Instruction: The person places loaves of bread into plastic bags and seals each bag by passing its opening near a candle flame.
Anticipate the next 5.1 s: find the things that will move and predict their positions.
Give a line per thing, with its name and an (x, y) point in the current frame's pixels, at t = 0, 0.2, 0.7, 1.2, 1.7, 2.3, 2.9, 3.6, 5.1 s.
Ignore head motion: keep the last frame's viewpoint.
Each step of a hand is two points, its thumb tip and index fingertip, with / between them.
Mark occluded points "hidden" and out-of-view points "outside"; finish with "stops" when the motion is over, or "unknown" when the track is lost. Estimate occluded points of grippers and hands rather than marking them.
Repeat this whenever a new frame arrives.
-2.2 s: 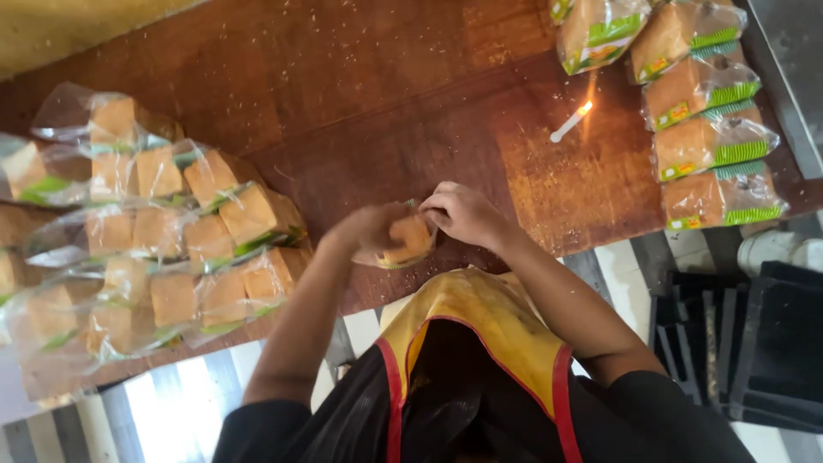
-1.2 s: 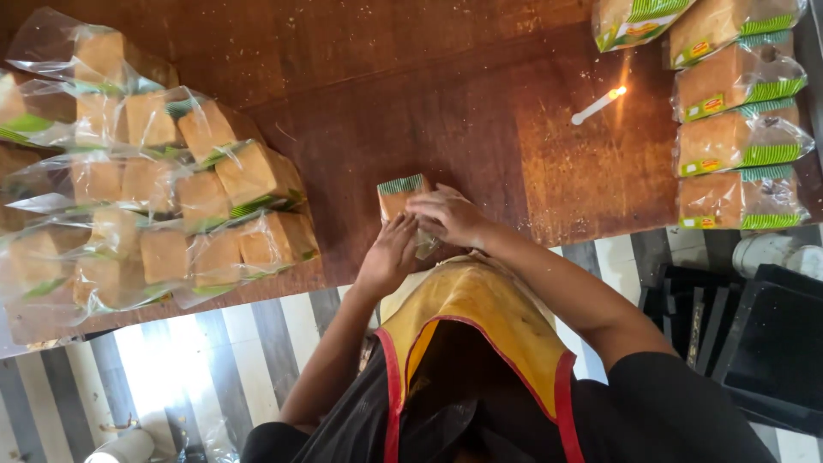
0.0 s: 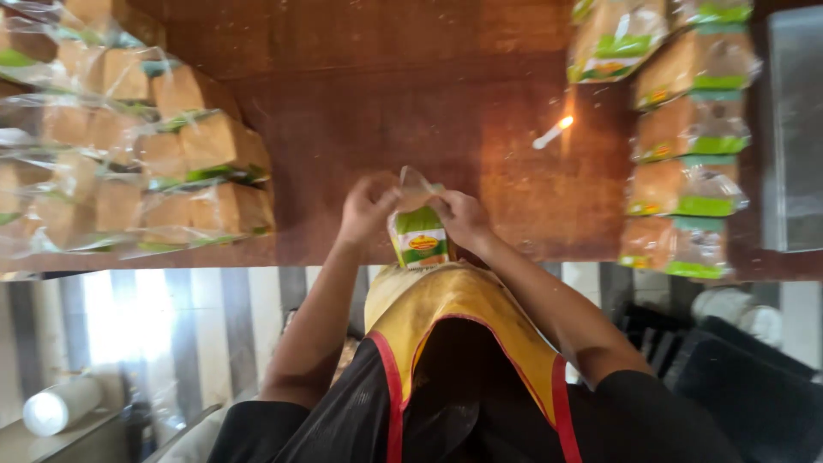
bagged bread loaf with green label: (419, 231) (454, 225) (478, 218) (478, 215) (479, 215) (485, 229) (487, 224) (496, 242) (552, 100)
lit white candle: (550, 134) (550, 134) (550, 134) (550, 134) (550, 134) (550, 134) (550, 134) (550, 134) (464, 193)
left hand: (399, 193)/(393, 179) (441, 202)/(440, 197) (477, 176)/(477, 181) (478, 162)/(473, 173) (478, 166)/(472, 173) (477, 187)/(472, 196) (485, 217)/(465, 185) (487, 225)/(479, 226) (482, 187)/(477, 182)
right hand: (429, 202)/(433, 205) (469, 198)/(470, 200) (509, 174)/(507, 182) (506, 163)/(505, 173) (507, 167)/(506, 177) (507, 190)/(511, 200) (494, 224)/(502, 242) (529, 277)/(524, 261) (532, 248)/(529, 255)

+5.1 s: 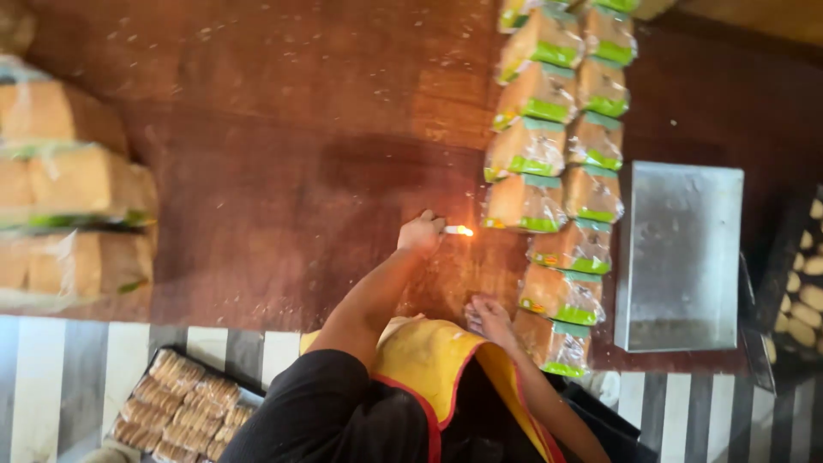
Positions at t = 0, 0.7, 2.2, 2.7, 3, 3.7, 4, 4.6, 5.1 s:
bagged bread loaf with green label: (103, 261) (103, 261) (237, 229) (240, 226) (234, 211) (235, 221) (240, 221) (243, 215) (257, 239)
lit white candle: (453, 230) (284, 187) (248, 143) stops
left hand: (446, 232)/(442, 227) (294, 186)/(287, 193) (189, 216)/(179, 203) (168, 203)/(172, 206) (165, 187)/(166, 186) (207, 268)/(234, 269) (166, 202)/(181, 191) (219, 250)/(230, 242) (243, 196)/(247, 181)
right hand: (474, 297)/(470, 303) (434, 285)/(429, 290) (238, 217)/(264, 190) (271, 199)/(275, 194) (264, 202)/(273, 200) (248, 207)/(250, 203) (228, 220)/(239, 203) (243, 239)/(238, 224) (267, 202)/(272, 207)

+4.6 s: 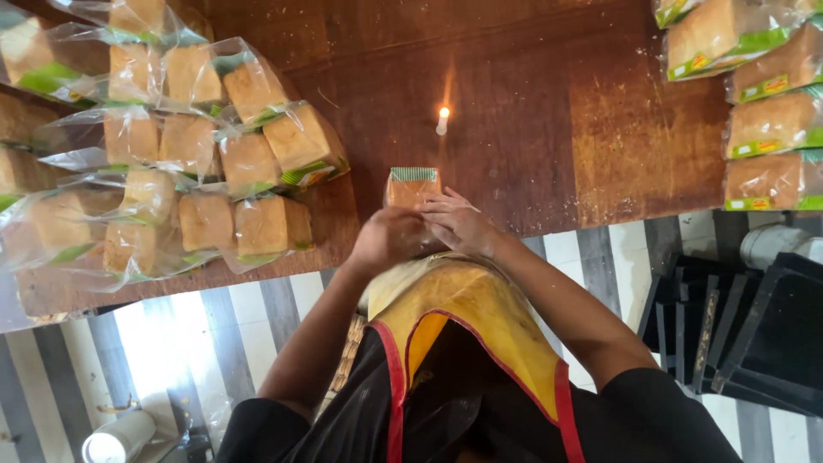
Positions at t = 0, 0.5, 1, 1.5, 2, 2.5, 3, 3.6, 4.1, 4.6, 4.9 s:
bagged bread loaf with green label: (413, 201) (431, 222) (438, 209) (442, 202) (441, 199) (442, 197) (443, 199) (449, 197) (446, 202) (489, 198) (627, 197)
left hand: (415, 244)/(425, 235) (415, 184)/(411, 167) (427, 158)/(427, 164) (430, 151)/(431, 158) (432, 151)/(430, 157) (432, 149)/(429, 156) (432, 154)/(430, 159) (438, 194)/(427, 203) (449, 185)/(416, 149) (466, 185)/(467, 181) (539, 245)/(542, 239)
right hand: (429, 227)/(418, 213) (440, 184)/(441, 186) (457, 153)/(460, 163) (461, 146)/(466, 158) (461, 146)/(464, 156) (463, 145)/(465, 153) (464, 148)/(466, 158) (464, 185)/(469, 183) (461, 201)/(468, 203) (515, 215)/(513, 207) (614, 210)/(590, 208)

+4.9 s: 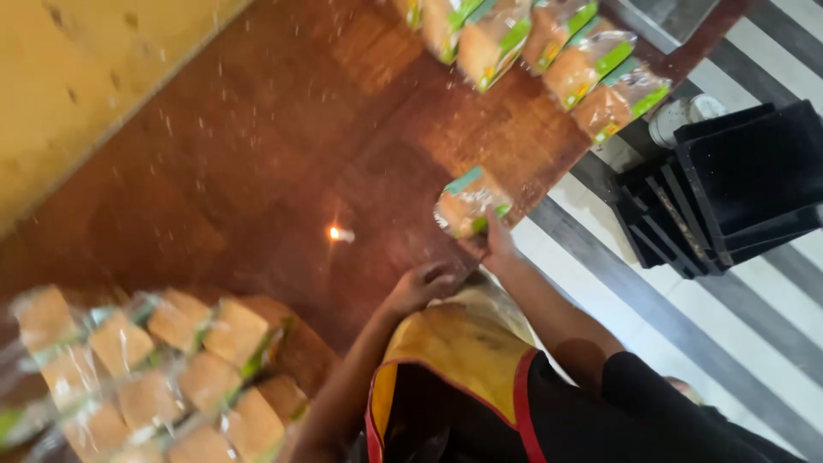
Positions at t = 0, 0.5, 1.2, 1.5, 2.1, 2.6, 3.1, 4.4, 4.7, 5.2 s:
bagged bread loaf with green label: (471, 205) (535, 72) (485, 107) stops
bagged bread loaf with green label: (242, 334) (242, 334) (255, 322) (250, 338) (326, 330) (318, 334) (317, 327) (324, 328) (317, 331) (320, 319)
left hand: (449, 278)/(453, 269) (392, 312)/(386, 306) (242, 349)/(191, 351) (255, 378)/(261, 370) (263, 398)/(260, 404) (257, 396)/(247, 397) (284, 360)/(273, 327) (301, 371)/(297, 355) (318, 404)/(304, 377) (280, 370)/(274, 370)
right hand: (489, 206)/(475, 214) (536, 82)/(534, 90) (457, 218)/(465, 208) (383, 267)/(380, 257) (280, 346)/(281, 341) (285, 339)/(283, 334) (293, 333)/(290, 326) (311, 372)/(279, 356) (310, 368)/(300, 367) (310, 368)/(303, 361)

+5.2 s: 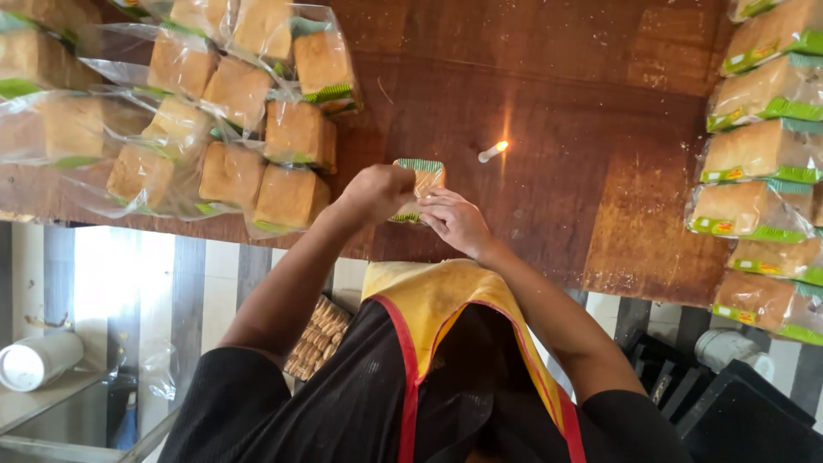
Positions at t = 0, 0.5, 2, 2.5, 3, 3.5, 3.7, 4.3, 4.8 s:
bagged bread loaf with green label: (418, 189) (443, 215) (476, 219) (477, 219) (477, 221) (490, 222) (484, 227) (501, 227) (735, 275)
left hand: (412, 196)/(406, 190) (453, 202)/(447, 186) (484, 167)/(473, 172) (487, 166)/(476, 172) (483, 173)/(473, 180) (476, 221)/(466, 216) (487, 215)/(467, 188) (489, 213)/(479, 196) (654, 294)/(651, 281)
right hand: (422, 218)/(421, 208) (466, 204)/(463, 202) (510, 175)/(504, 184) (512, 173)/(505, 183) (508, 180)/(507, 191) (495, 221)/(501, 228) (490, 227)/(497, 240) (524, 238)/(517, 239) (720, 284)/(702, 276)

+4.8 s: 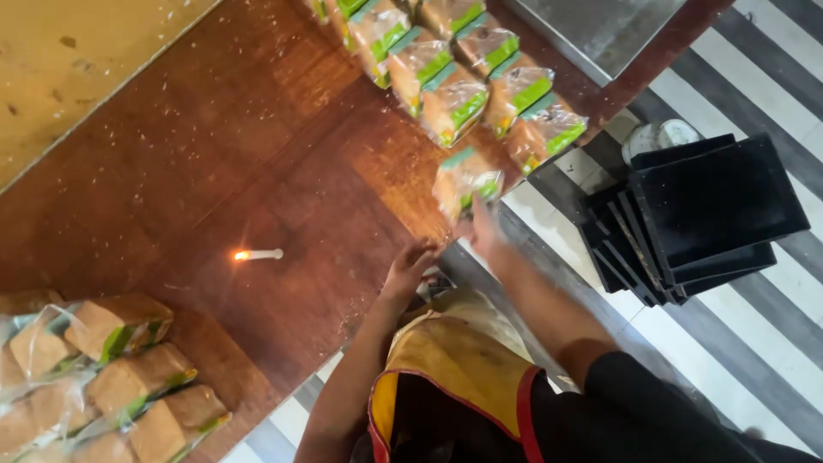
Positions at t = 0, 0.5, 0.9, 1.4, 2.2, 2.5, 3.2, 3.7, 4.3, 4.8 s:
bagged bread loaf with green label: (465, 184) (510, 154) stops
bagged bread loaf with green label: (139, 383) (139, 383) (139, 383) (204, 350) (311, 311) stops
left hand: (430, 253)/(430, 240) (317, 319)/(302, 316) (153, 387)/(89, 396) (174, 401)/(184, 391) (236, 357)/(232, 344) (241, 352)/(214, 318) (224, 341)/(224, 308) (270, 382)/(288, 348) (258, 355)/(256, 334) (277, 396)/(268, 361)
right hand: (476, 191)/(473, 190) (500, 198)/(499, 193) (385, 268)/(386, 258) (319, 317)/(317, 309) (274, 315)/(275, 303) (263, 319)/(266, 309) (269, 319)/(268, 310) (277, 309)/(278, 302) (270, 354)/(247, 322) (287, 345)/(272, 343)

